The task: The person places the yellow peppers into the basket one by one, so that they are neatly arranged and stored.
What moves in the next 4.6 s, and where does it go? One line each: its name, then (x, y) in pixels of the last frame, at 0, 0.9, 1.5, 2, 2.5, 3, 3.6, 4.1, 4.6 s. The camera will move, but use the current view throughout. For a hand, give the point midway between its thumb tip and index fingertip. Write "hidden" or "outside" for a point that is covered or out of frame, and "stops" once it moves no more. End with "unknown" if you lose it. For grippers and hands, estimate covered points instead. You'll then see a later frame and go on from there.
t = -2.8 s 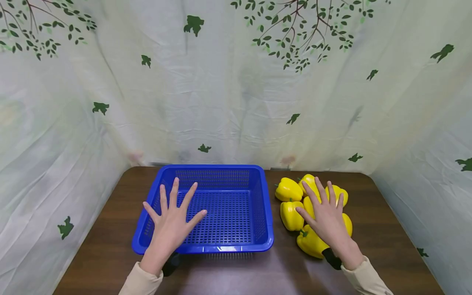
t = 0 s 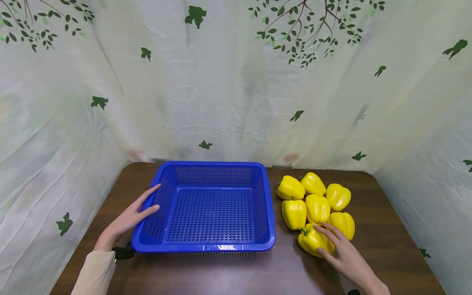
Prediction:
yellow bell pepper: (316, 241) (308, 248) (309, 249) (304, 234) (290, 212) (265, 202) (239, 192) (221, 188) (207, 189)
right hand: (308, 237) (306, 248) (304, 247) (302, 234) (289, 212) (264, 201) (236, 190) (218, 187) (204, 188)

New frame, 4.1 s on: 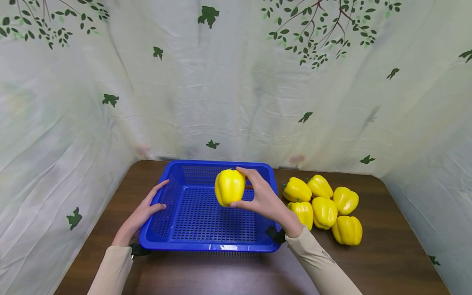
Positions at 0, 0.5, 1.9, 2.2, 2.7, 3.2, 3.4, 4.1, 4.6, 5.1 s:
yellow bell pepper: (229, 188) (216, 188) (192, 187) (190, 187) (189, 189) (187, 190) stops
right hand: (226, 186) (212, 187) (186, 185) (184, 186) (182, 188) (180, 189) (181, 188) (191, 177) (206, 169) (222, 165)

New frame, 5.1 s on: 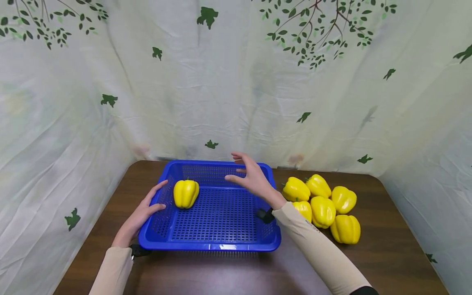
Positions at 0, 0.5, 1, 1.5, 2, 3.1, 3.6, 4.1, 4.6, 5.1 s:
yellow bell pepper: (301, 213) (301, 213) (301, 213) (301, 213) (301, 213) (298, 216) (296, 220) (295, 218) (300, 208) (293, 199)
right hand: (222, 165) (244, 167) (267, 174) (283, 186) (293, 198) (294, 215) (291, 219) (291, 216) (295, 207) (290, 197)

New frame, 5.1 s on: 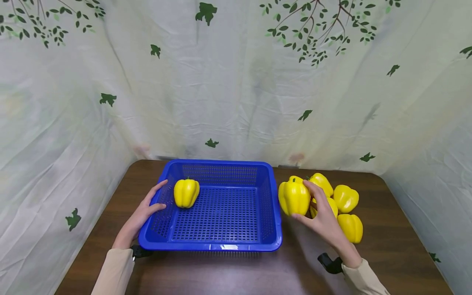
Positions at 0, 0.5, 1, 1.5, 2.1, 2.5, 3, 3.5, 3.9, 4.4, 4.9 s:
yellow bell pepper: (294, 198) (274, 189) (253, 182) (236, 180) (222, 178) (215, 179) (211, 182) (210, 187) (210, 188) (209, 191) (208, 193)
right hand: (291, 197) (271, 187) (250, 180) (232, 178) (216, 175) (209, 177) (204, 180) (203, 183) stops

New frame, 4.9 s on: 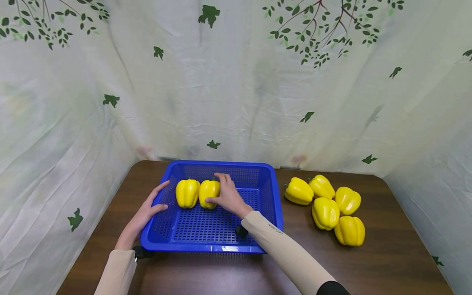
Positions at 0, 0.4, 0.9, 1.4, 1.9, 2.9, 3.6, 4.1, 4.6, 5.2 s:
right hand: (203, 186) (207, 180) (220, 173) (241, 169) (261, 170) (295, 177) (294, 186) (289, 189) stops

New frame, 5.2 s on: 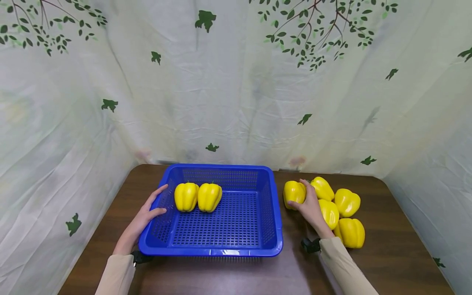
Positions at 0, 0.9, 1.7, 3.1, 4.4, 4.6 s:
yellow bell pepper: (294, 194) (293, 195) (296, 190) (245, 178) (231, 185) (231, 186)
right hand: (288, 190) (286, 192) (290, 188) (238, 177) (224, 182) (223, 183)

